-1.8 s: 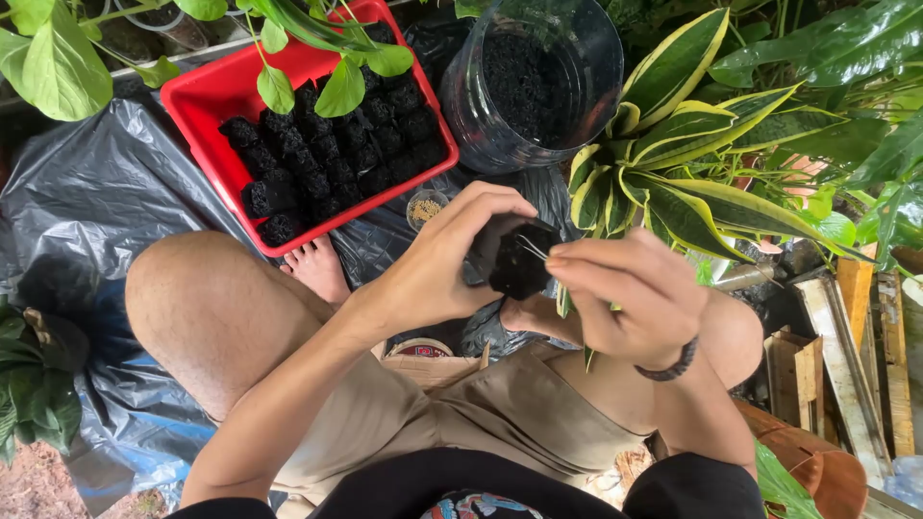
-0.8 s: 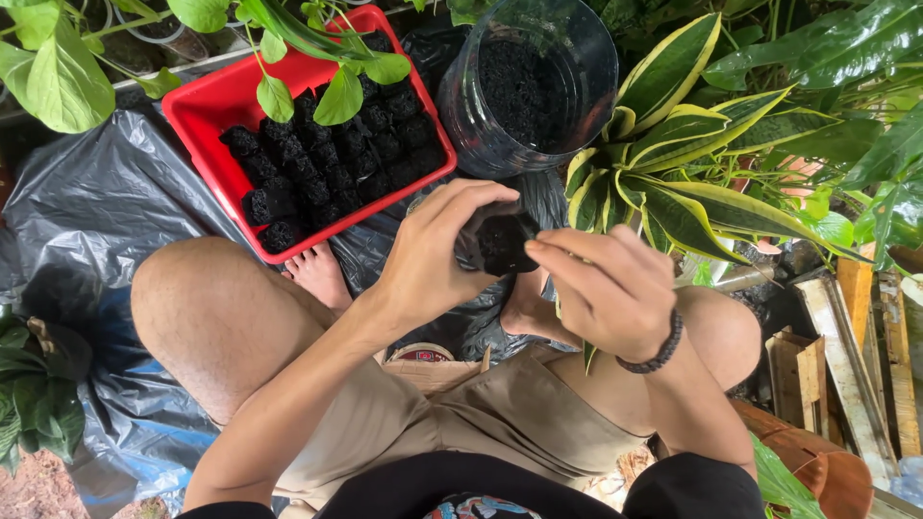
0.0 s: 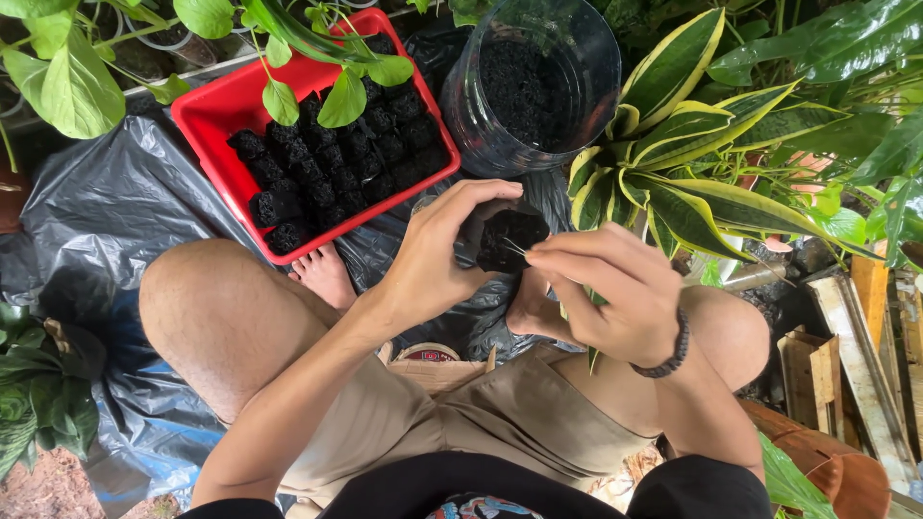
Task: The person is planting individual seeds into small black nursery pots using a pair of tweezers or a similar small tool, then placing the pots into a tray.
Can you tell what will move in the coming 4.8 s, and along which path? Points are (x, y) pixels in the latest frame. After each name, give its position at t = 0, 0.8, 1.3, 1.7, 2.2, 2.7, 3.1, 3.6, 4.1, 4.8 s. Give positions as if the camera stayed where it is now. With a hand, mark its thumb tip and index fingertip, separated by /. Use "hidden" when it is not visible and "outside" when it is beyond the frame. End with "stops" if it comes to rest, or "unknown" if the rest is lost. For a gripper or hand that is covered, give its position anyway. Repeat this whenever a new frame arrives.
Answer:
metal tweezers: (535, 258) (574, 252) (556, 259) (578, 254) (602, 237) (587, 246) (576, 253) (584, 249) (595, 246) (592, 238)
left hand: (501, 253)/(520, 192) (516, 266)/(521, 176) (504, 262)/(519, 198) (497, 253)/(515, 193) (484, 246)/(514, 193) (481, 246)/(516, 191) (484, 249)/(516, 194) (487, 249)/(514, 193) (485, 249)/(509, 189) (496, 259)/(522, 186)
right hand: (552, 249)/(529, 258) (584, 245)/(570, 249) (567, 245)/(539, 255) (599, 243)/(570, 254) (614, 230)/(601, 235) (590, 231)/(573, 241) (585, 237)/(570, 255) (593, 231)/(577, 250) (597, 233)/(589, 249) (596, 230)/(588, 230)

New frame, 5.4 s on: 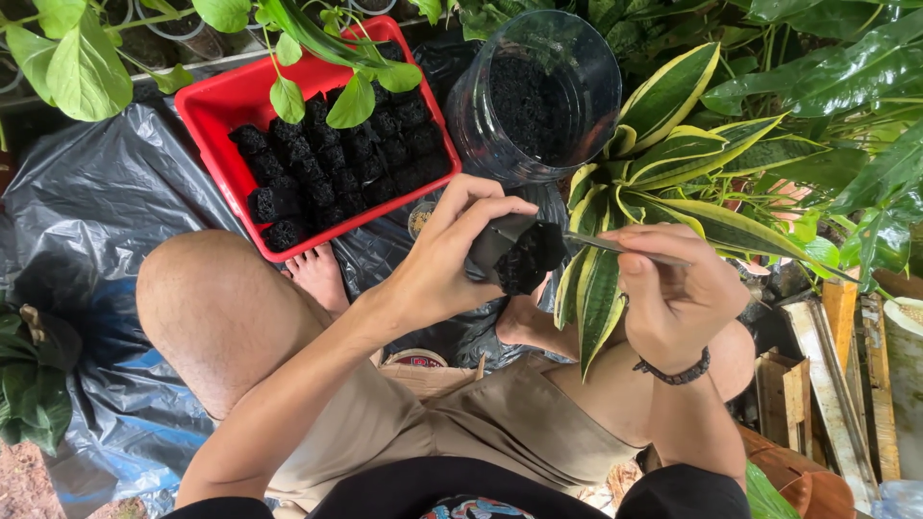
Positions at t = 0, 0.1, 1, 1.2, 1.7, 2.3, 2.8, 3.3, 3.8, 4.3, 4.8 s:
black nursery pot with soil: (518, 252) (518, 252) (517, 250) (518, 251) (516, 247) (501, 240) (489, 244) (269, 129) (248, 150) (245, 153) (242, 171)
metal tweezers: (622, 248) (621, 250) (581, 261) (567, 269) (567, 276) (590, 284) (649, 234) (656, 224) (629, 221) (628, 228) (634, 232)
left hand: (506, 269)/(530, 204) (513, 269)/(529, 206) (532, 291)/(530, 204) (516, 285)/(529, 206) (528, 283)/(528, 207) (518, 266)/(514, 199) (492, 272)/(498, 208) (319, 161)/(247, 94) (272, 167)/(242, 135) (261, 161)/(235, 154) (254, 164)/(230, 169)
right hand: (625, 242)/(620, 244) (625, 244)/(622, 247) (595, 246)/(575, 263) (585, 258)/(557, 277) (575, 262)/(558, 280) (612, 271)/(591, 297) (659, 238)/(657, 225) (664, 224)/(666, 217) (630, 221)/(636, 212) (625, 230)/(633, 219) (630, 233)/(637, 221)

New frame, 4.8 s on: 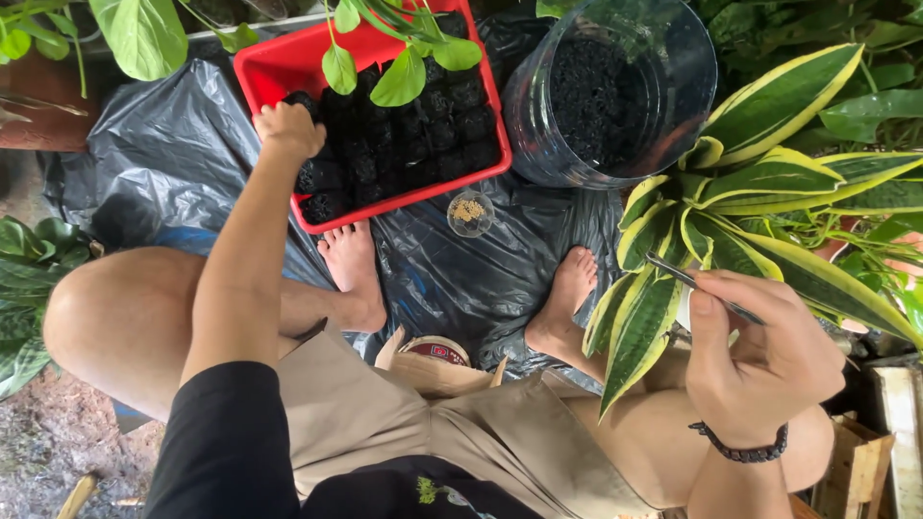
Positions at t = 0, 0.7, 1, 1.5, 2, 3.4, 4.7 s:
black nursery pot with soil: (306, 133) (304, 129) (309, 137) (311, 142) (310, 142) (313, 147) (306, 155)
metal tweezers: (704, 290) (700, 287) (700, 288) (698, 286) (699, 286) (700, 285) (743, 282)
left hand: (317, 127)/(295, 129) (310, 137)/(312, 108) (300, 156)/(321, 121) (326, 133)/(319, 131) (319, 144)/(316, 131) (316, 142)/(315, 136) (495, 202)/(495, 198)
right hand: (699, 289)/(710, 277) (696, 285)/(709, 277) (695, 286)/(706, 277) (693, 285)/(704, 275) (694, 282)/(703, 275) (695, 283)/(704, 276) (742, 284)/(752, 279)

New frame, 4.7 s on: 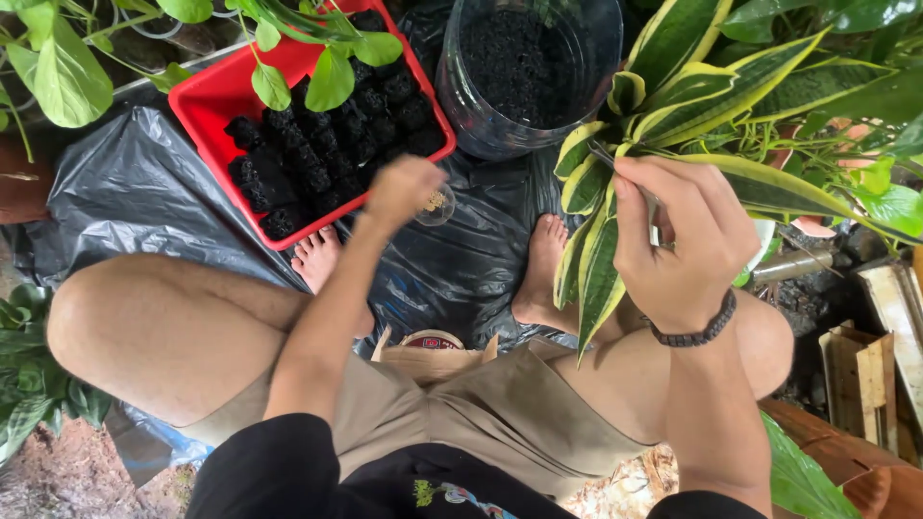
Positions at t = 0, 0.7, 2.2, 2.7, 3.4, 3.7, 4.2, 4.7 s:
black nursery pot with soil: hidden hidden (304, 106) (391, 200) (429, 235) (443, 240) (436, 246) (463, 253)
metal tweezers: (623, 173) (616, 174) (612, 167) (625, 200) (563, 222) (526, 251) (501, 265) (510, 273)
left hand: (437, 179)/(437, 175) (334, 77)/(336, 64) (333, 142)/(326, 91) (406, 221)/(395, 183) (462, 270)/(462, 198) (453, 266)/(454, 199) (453, 264)/(451, 200) (450, 284)/(462, 178)
right hand: (625, 176)/(626, 167) (617, 177)/(616, 167) (609, 166)/(603, 162) (619, 193)/(606, 190) (576, 220)/(565, 216) (539, 245)/(526, 247) (516, 258)/(496, 265) (529, 263)/(505, 270)

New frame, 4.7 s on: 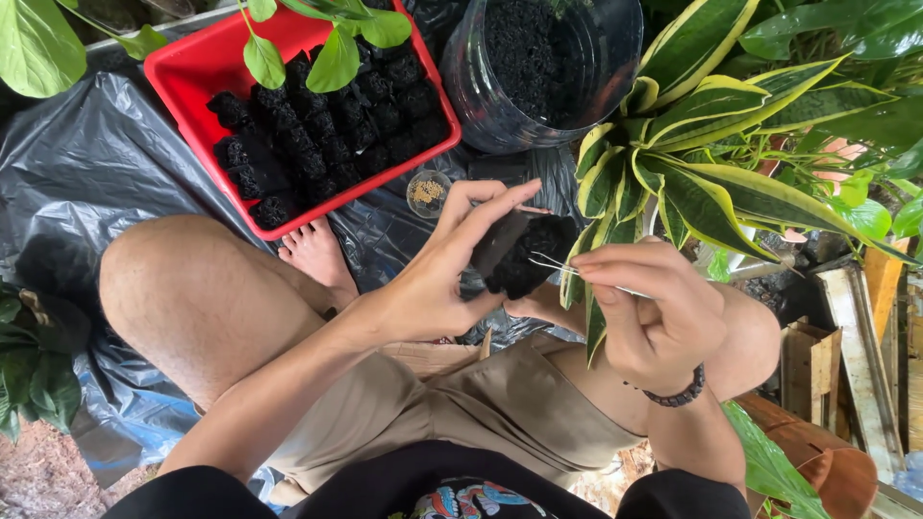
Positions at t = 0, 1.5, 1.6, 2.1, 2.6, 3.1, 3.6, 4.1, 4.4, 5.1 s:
metal tweezers: (586, 274) (583, 286) (595, 290) (580, 283) (558, 290) (573, 295) (561, 283) (619, 268) (634, 260) (596, 284)
left hand: (500, 281)/(533, 179) (527, 270)/(535, 221) (508, 297)/(528, 217) (495, 296)/(524, 221) (494, 292)/(526, 222) (499, 294)/(522, 221) (499, 294)/(528, 221) (479, 286)/(513, 209) (483, 284)/(514, 210) (493, 288)/(521, 211)
right hand: (602, 265)/(584, 271) (606, 276)/(583, 290) (611, 290)/(615, 296) (589, 281)/(591, 291) (570, 285)/(552, 294) (612, 285)/(581, 292) (564, 280)/(561, 279) (626, 271)/(627, 259) (645, 266)/(650, 238) (578, 283)/(599, 271)

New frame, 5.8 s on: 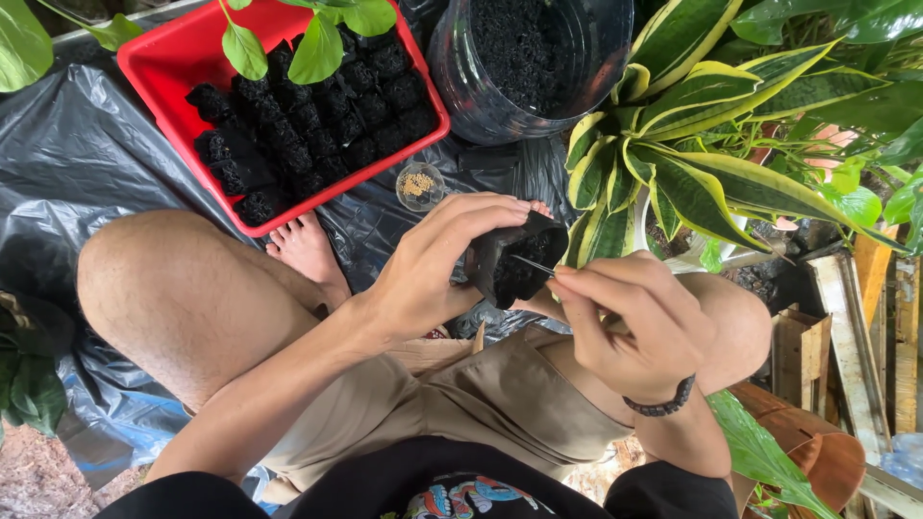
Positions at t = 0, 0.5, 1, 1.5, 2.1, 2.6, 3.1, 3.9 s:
black nursery pot with soil: (515, 259) (513, 259) (510, 257) (512, 258) (483, 229) (377, 174) (368, 169) (346, 174)
metal tweezers: (562, 277) (551, 276) (537, 282) (548, 275) (632, 255) (552, 233) (493, 217) (453, 206)
left hand: (491, 289)/(521, 214) (495, 288)/(521, 214) (501, 255)/(516, 208) (501, 256)/(522, 210) (475, 256)/(483, 178) (425, 200)/(363, 119) (418, 199)/(351, 121) (392, 194)/(321, 125)
right hand: (561, 277)/(568, 272) (558, 282)/(550, 278) (553, 277)/(526, 285) (559, 259)/(541, 275) (622, 261)/(649, 251) (557, 239)/(554, 226) (546, 203)/(522, 203) (463, 210)/(456, 204)

